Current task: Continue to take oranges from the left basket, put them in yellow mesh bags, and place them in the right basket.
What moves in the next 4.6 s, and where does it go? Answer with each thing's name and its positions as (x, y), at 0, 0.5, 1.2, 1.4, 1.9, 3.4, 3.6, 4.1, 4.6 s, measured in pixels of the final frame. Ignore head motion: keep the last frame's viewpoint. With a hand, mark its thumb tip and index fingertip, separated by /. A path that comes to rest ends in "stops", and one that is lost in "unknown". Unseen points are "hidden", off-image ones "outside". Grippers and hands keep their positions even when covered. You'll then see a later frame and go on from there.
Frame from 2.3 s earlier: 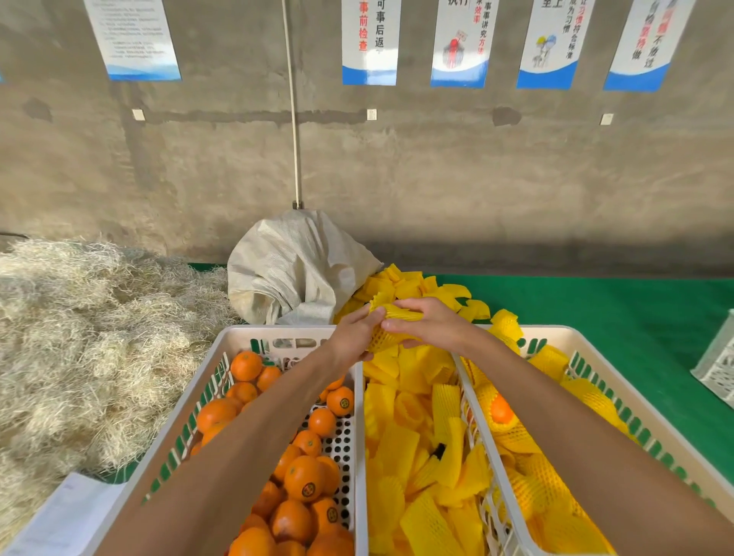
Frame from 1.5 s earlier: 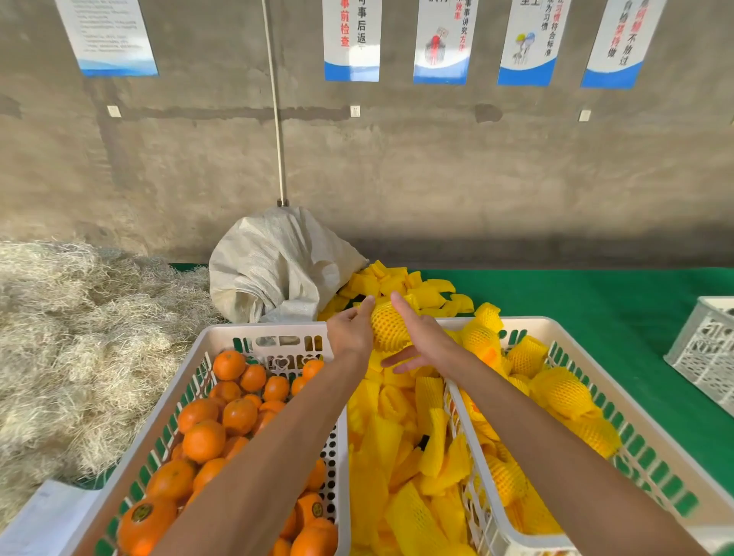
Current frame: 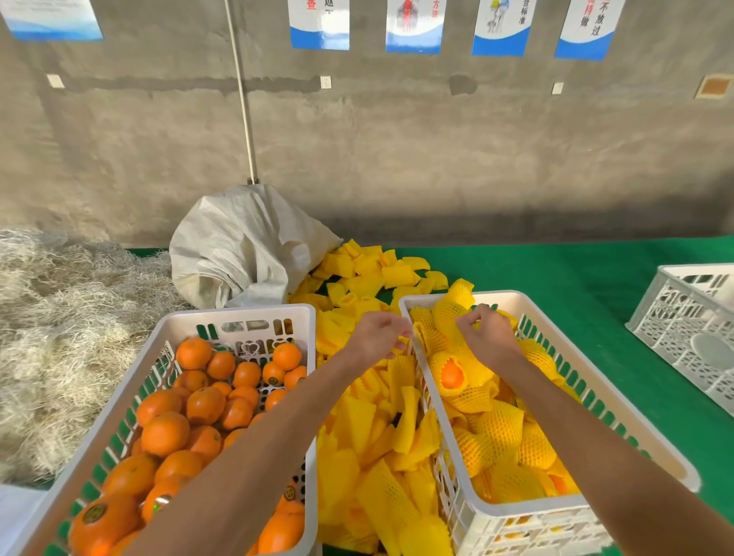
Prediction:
orange wrapped in yellow mesh: hidden hidden (531, 444) (502, 388) (432, 322) (517, 391) stops
yellow foam mesh sleeve: hidden hidden hidden hidden hidden hidden hidden (398, 360) (358, 376)
left hand: (402, 322)/(409, 330) (491, 397)/(480, 370) (521, 468)/(523, 414) (508, 416)/(507, 365) (446, 320)/(428, 303) (479, 349)/(480, 339) (443, 334)/(438, 340) (341, 349)/(340, 358) (303, 355)/(309, 364)
right hand: (459, 317)/(466, 324) (489, 343)/(481, 336) (508, 356)/(496, 353) (505, 344)/(490, 344) (450, 314)/(441, 317) (473, 320)/(463, 327) (445, 333)/(432, 337) (399, 401)/(407, 392) (353, 345)/(364, 337)

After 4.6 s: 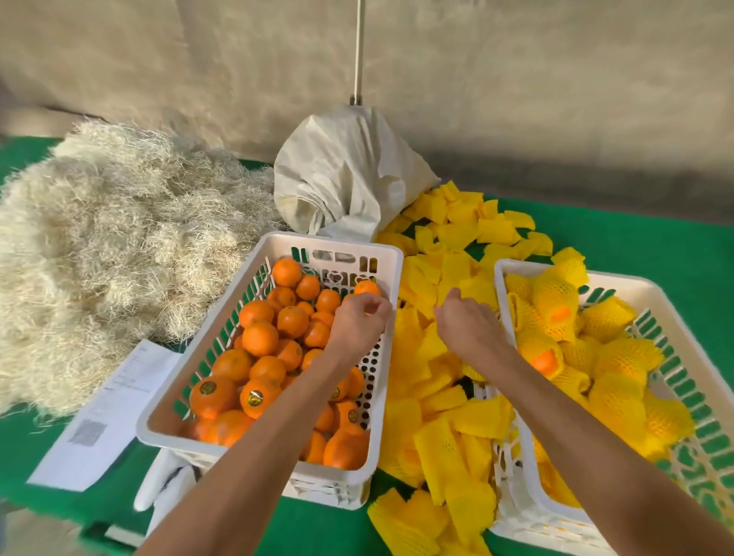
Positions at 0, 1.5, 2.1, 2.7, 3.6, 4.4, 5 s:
orange with a dark sticker: hidden (285, 314) (325, 292) (458, 245) (454, 329) (473, 446) (489, 543)
yellow foam mesh sleeve: (437, 335) (420, 302) (426, 289) (449, 341) (457, 359) (476, 349) (481, 366)
left hand: (387, 302)/(391, 312) (294, 321)/(297, 302) (319, 273)/(322, 283) (463, 243)/(468, 263) (437, 344)/(466, 310) (465, 345)/(473, 333) (484, 367)/(479, 364)
right hand: (439, 303)/(451, 297) (416, 316)/(444, 275) (430, 312)/(443, 255) (466, 328)/(466, 304) (458, 331)/(471, 325) (481, 339)/(474, 327) (483, 348)/(467, 349)

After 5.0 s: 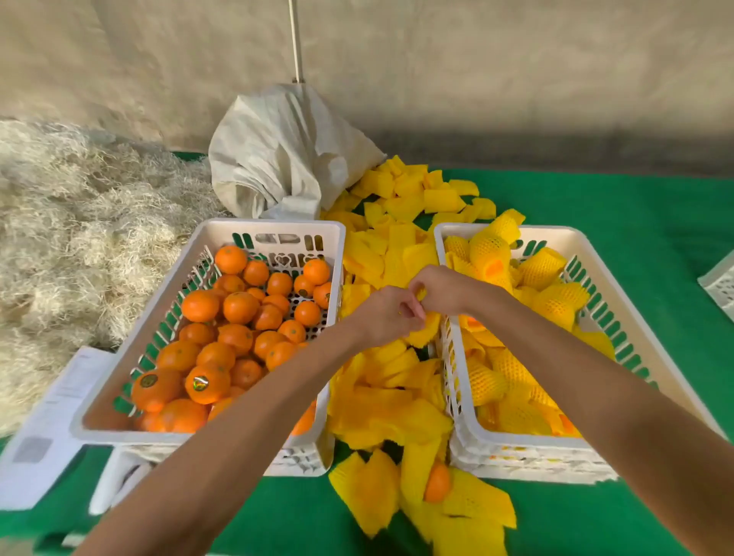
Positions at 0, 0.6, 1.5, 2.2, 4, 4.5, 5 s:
orange with a dark sticker: (436, 481) (439, 480) (379, 268) (402, 194) (524, 294) stops
yellow foam mesh sleeve: (422, 324) (416, 359) (399, 296) (386, 269) (522, 292) stops
left hand: (422, 324)/(418, 322) (450, 501)/(449, 466) (390, 282)/(387, 275) (400, 173)/(416, 209) (414, 248)/(411, 248) unknown
right hand: (424, 308)/(409, 311) (412, 354)/(406, 355) (411, 303)/(396, 270) (395, 269)/(384, 264) (472, 263)/(465, 263) (371, 339)/(368, 304) (368, 320)/(371, 306)

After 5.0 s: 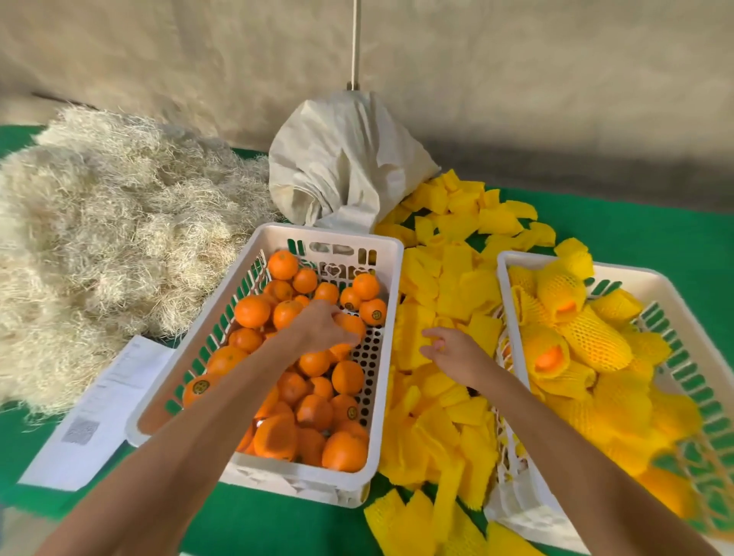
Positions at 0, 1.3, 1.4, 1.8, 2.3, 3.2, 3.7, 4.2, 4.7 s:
orange with a dark sticker: (347, 330) (403, 304) (400, 294) (402, 261) (428, 270) (452, 287) (432, 281) (429, 288) (443, 281)
yellow foam mesh sleeve: hidden (419, 338) (429, 325) (437, 284) (451, 298) (437, 322) (430, 314) (426, 307) (451, 291)
left hand: (360, 337)/(340, 329) (422, 302)/(407, 290) (414, 287)/(408, 283) (412, 246)/(411, 250) (444, 256)/(445, 257) (500, 254)/(483, 264) (467, 286)/(454, 269) (455, 269)/(430, 289) (469, 287)/(462, 282)
right hand: (422, 346)/(423, 331) (426, 326)/(429, 324) (442, 296)/(446, 298) (466, 284)/(459, 274) (464, 308)/(466, 301) (470, 314)/(480, 313) (468, 295)/(458, 287) (459, 298)/(454, 263) (475, 269)/(479, 248)

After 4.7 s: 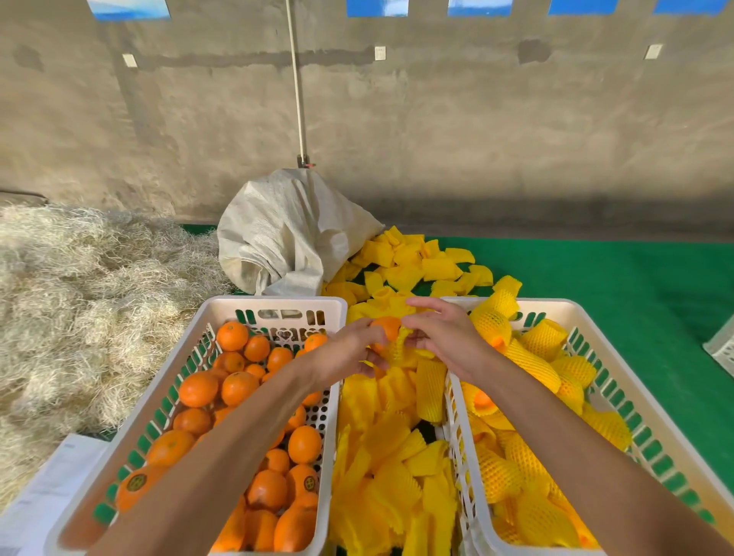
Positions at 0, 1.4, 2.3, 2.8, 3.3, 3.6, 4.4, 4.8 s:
orange with a dark sticker: (388, 332) (422, 336) (535, 463) stops
yellow foam mesh sleeve: (396, 340) (418, 340) (535, 463) stops
plain orange: (304, 444) (304, 444) (304, 444) (307, 441) (308, 443) (315, 440) (306, 396) (315, 381)
yellow foam mesh sleeve: hidden hidden hidden hidden hidden hidden (375, 435) (364, 446)
left hand: (395, 339)/(394, 333) (390, 319)/(417, 352) (353, 346)/(356, 343) (312, 447)/(302, 419) (308, 456)/(296, 417) (314, 453)/(307, 415) (329, 396)/(291, 386) (334, 383)/(309, 372)
right hand: (399, 322)/(402, 301) (455, 314)/(437, 316) (408, 385)/(401, 367) (375, 442)/(398, 430) (384, 433)/(381, 435) (385, 455)/(398, 437) (384, 433)/(379, 429) (370, 448)/(371, 453)

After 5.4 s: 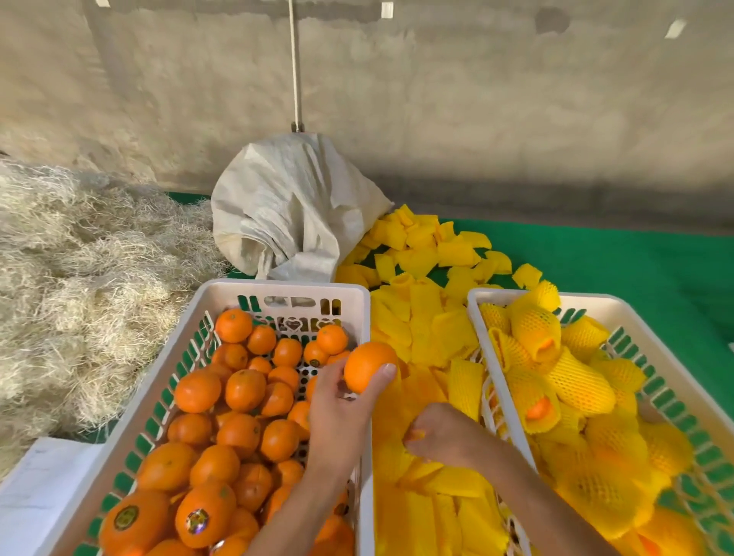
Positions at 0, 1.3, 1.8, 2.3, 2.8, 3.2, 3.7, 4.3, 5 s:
plain orange: (370, 367) (444, 361) (455, 378) (428, 344) (416, 340) (424, 339) (410, 332) (509, 302) (563, 307)
yellow foam mesh sleeve: (398, 445) (425, 407) (450, 398) (428, 358) (406, 325) (407, 327) (398, 322) (502, 289) (557, 296)
left hand: (387, 371)/(372, 360) (435, 370)/(439, 335) (453, 389)/(438, 343) (440, 359)/(416, 316) (439, 354)/(398, 322) (434, 341)/(410, 309) (418, 329)/(379, 314) (407, 329)/(387, 301) (333, 403)/(329, 371)
right hand: (405, 444)/(420, 457) (433, 391)/(435, 406) (440, 361)/(431, 368) (439, 322)/(425, 316) (429, 329)/(423, 325) (433, 316)/(427, 304) (415, 330)/(409, 317) (480, 305)/(526, 281) (574, 309)/(599, 289)

